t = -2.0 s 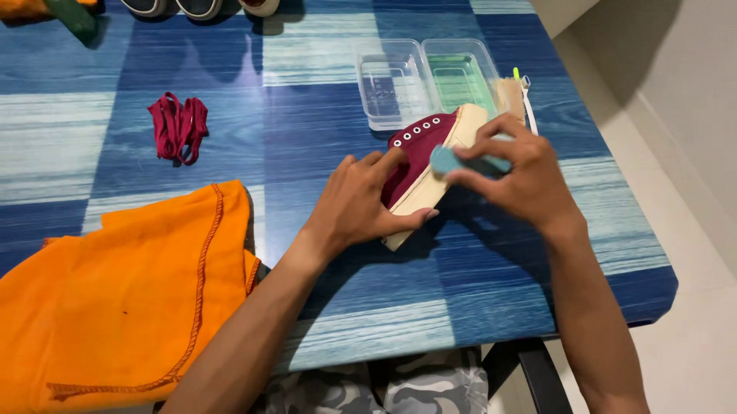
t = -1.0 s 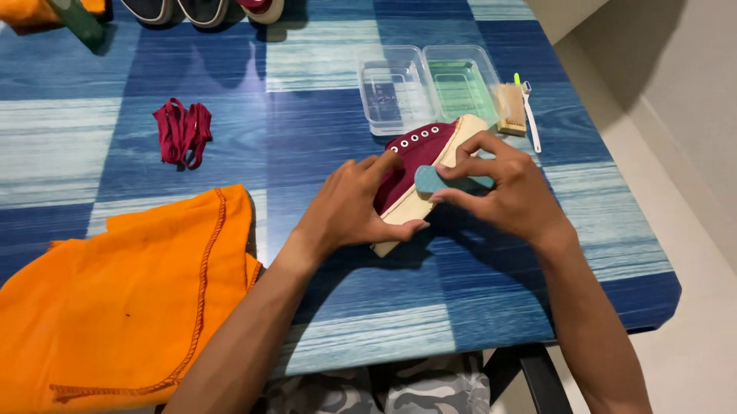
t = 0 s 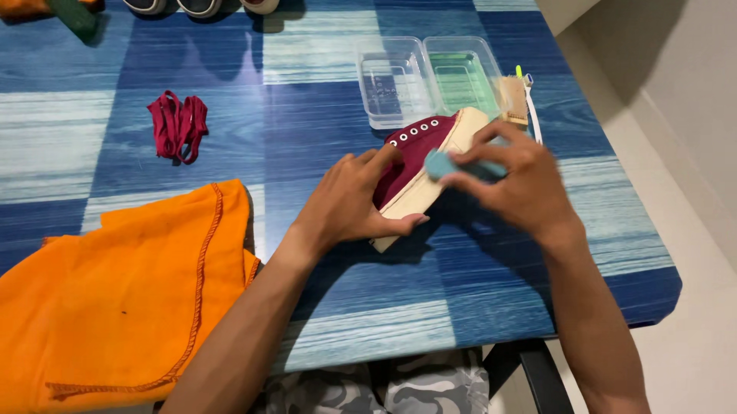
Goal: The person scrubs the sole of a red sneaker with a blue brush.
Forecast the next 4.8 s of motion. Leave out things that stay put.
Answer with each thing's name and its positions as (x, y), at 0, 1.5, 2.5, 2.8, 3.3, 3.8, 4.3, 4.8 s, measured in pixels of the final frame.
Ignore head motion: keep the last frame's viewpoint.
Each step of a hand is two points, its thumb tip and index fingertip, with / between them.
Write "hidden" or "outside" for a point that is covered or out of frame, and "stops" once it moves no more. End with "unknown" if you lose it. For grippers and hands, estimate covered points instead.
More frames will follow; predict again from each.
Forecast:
red sneaker with cream sole: (412, 174) (410, 172) (394, 164) stops
blue scrub brush: (469, 167) (496, 144) (481, 151) (461, 174) (457, 170) (474, 152) (487, 141) (485, 144)
left hand: (425, 225)/(405, 162) (424, 224)/(401, 148) (384, 216)/(393, 131) (397, 215)/(400, 136) (408, 203)/(395, 135) (411, 205)/(396, 139) stops
right hand: (442, 181)/(455, 165) (468, 158)/(483, 136) (451, 160)/(466, 140) (432, 186)/(443, 166) (429, 183)/(438, 168) (449, 172)/(459, 158) (467, 160)/(472, 146) (463, 165)/(470, 152)

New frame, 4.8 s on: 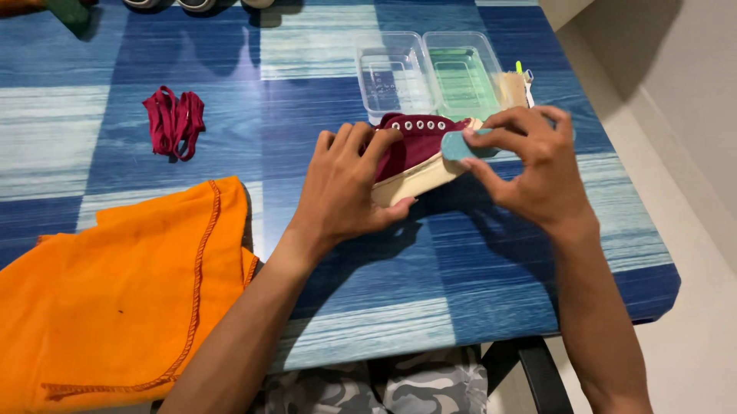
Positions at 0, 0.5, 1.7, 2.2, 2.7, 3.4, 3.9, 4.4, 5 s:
blue scrub brush: (485, 141) (484, 143) (467, 159) (479, 148) (492, 141) (503, 133) (507, 133) (510, 136) (486, 154)
left hand: (409, 201)/(400, 136) (408, 204)/(404, 139) (409, 203)/(402, 136) (411, 202)/(399, 142) (410, 203)/(400, 140) (387, 207)/(393, 129) (402, 198)/(395, 133) stops
right hand: (463, 163)/(470, 149) (458, 167)/(472, 151) (436, 185)/(450, 166) (447, 180)/(460, 153) (461, 172)/(477, 145) (472, 160)/(486, 133) (471, 155)/(486, 137) (477, 159)/(491, 141) (457, 183)/(469, 161)

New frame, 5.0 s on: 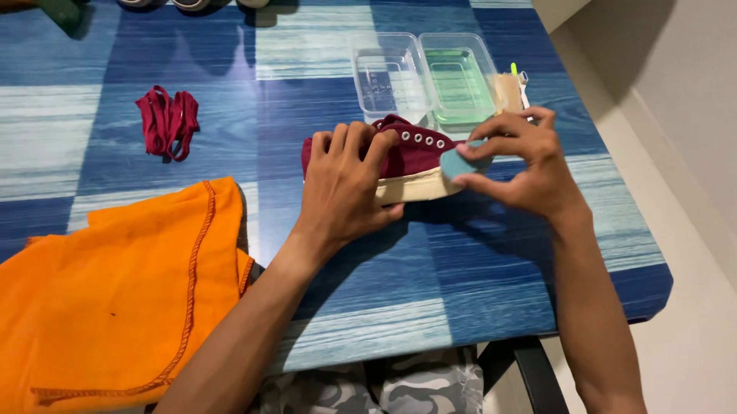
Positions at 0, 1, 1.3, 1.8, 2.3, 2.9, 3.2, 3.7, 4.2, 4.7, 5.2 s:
red sneaker with cream sole: (389, 166) (390, 176) (390, 172) (377, 165) stops
blue scrub brush: (483, 154) (487, 149) (499, 144) (481, 150) (481, 149) (461, 156) (497, 133) (480, 140) (453, 155) (439, 166) (446, 162)
left hand: (398, 204)/(395, 138) (417, 180)/(437, 131) (404, 189)/(433, 132) (388, 193)/(415, 134) (393, 195)/(411, 122) (395, 196)/(408, 126) (397, 190)/(402, 124) (374, 202)/(387, 111) (387, 190)/(377, 108) (392, 199)/(381, 113) (393, 196)/(378, 113)
right hand: (454, 184)/(466, 162) (456, 173)/(466, 153) (469, 167)/(479, 147) (452, 174)/(462, 154) (451, 174)/(463, 155) (427, 182)/(440, 160) (462, 149)/(475, 132) (447, 161)/(460, 142) (417, 176)/(430, 156) (400, 186)/(410, 169) (405, 180)/(416, 163)

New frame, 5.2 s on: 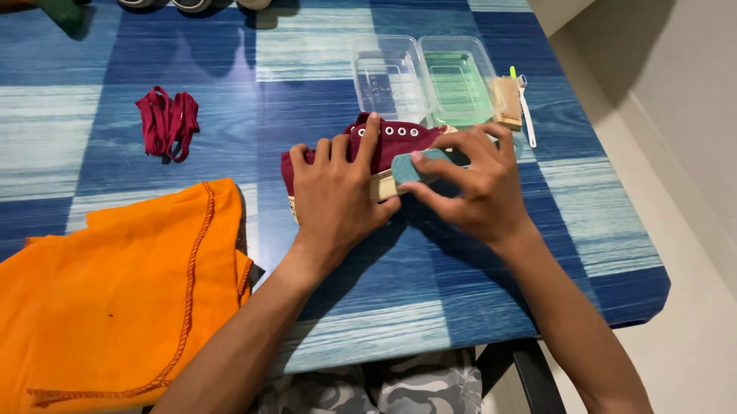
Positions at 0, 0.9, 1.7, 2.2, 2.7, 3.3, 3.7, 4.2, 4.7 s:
blue scrub brush: (443, 163) (457, 153) (430, 178) (430, 178) (441, 169) (473, 156) (460, 166) (454, 168) (451, 162)
right hand: (402, 181)/(414, 165) (421, 173)/(437, 160) (396, 192)/(404, 181) (392, 191)/(403, 180) (406, 186)/(417, 173) (445, 167)/(453, 155) (431, 179)/(440, 168) (431, 181)/(439, 169) (431, 171)/(438, 155)

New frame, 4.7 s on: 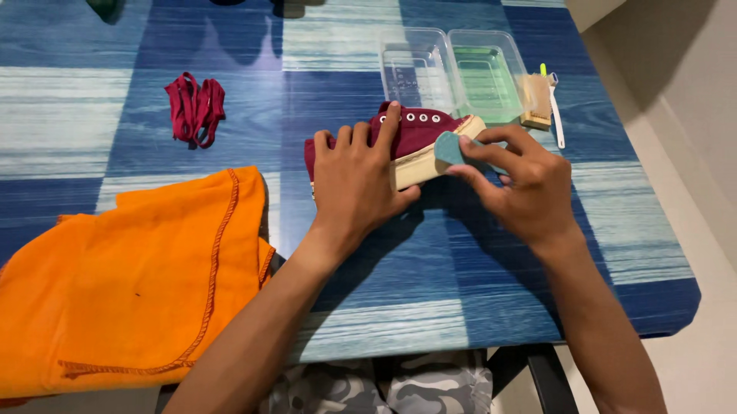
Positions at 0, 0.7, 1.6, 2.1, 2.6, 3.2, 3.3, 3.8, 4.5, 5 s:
blue scrub brush: (477, 158) (486, 174) (485, 172) (477, 163) (482, 156) (479, 153) (472, 164) (473, 174) (471, 170) (476, 159)
right hand: (455, 165)/(463, 149) (466, 196)/(467, 170) (459, 190)/(467, 169) (455, 183)/(462, 162) (464, 180)/(464, 152) (460, 171)/(461, 146) (455, 183)/(453, 158) (456, 193)/(458, 168) (448, 188)/(454, 162) (459, 169)/(467, 154)

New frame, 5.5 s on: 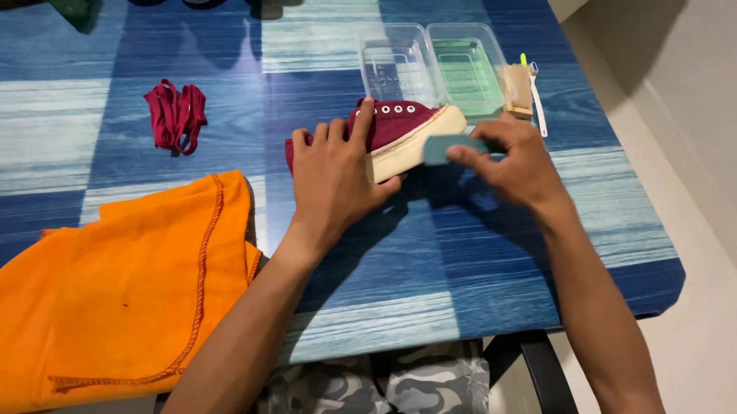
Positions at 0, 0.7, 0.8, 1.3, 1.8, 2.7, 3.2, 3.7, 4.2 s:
blue scrub brush: (468, 147) (462, 158) (486, 141) (484, 143) (489, 139) (452, 156) (471, 138) (462, 139) (461, 139)
right hand: (450, 148)/(470, 158) (444, 165)/(480, 154) (467, 147)/(501, 142) (466, 148)/(495, 144) (470, 147)/(506, 148) (439, 149)/(478, 166) (459, 129)/(501, 160) (453, 131)/(493, 162) (454, 130)/(493, 164)

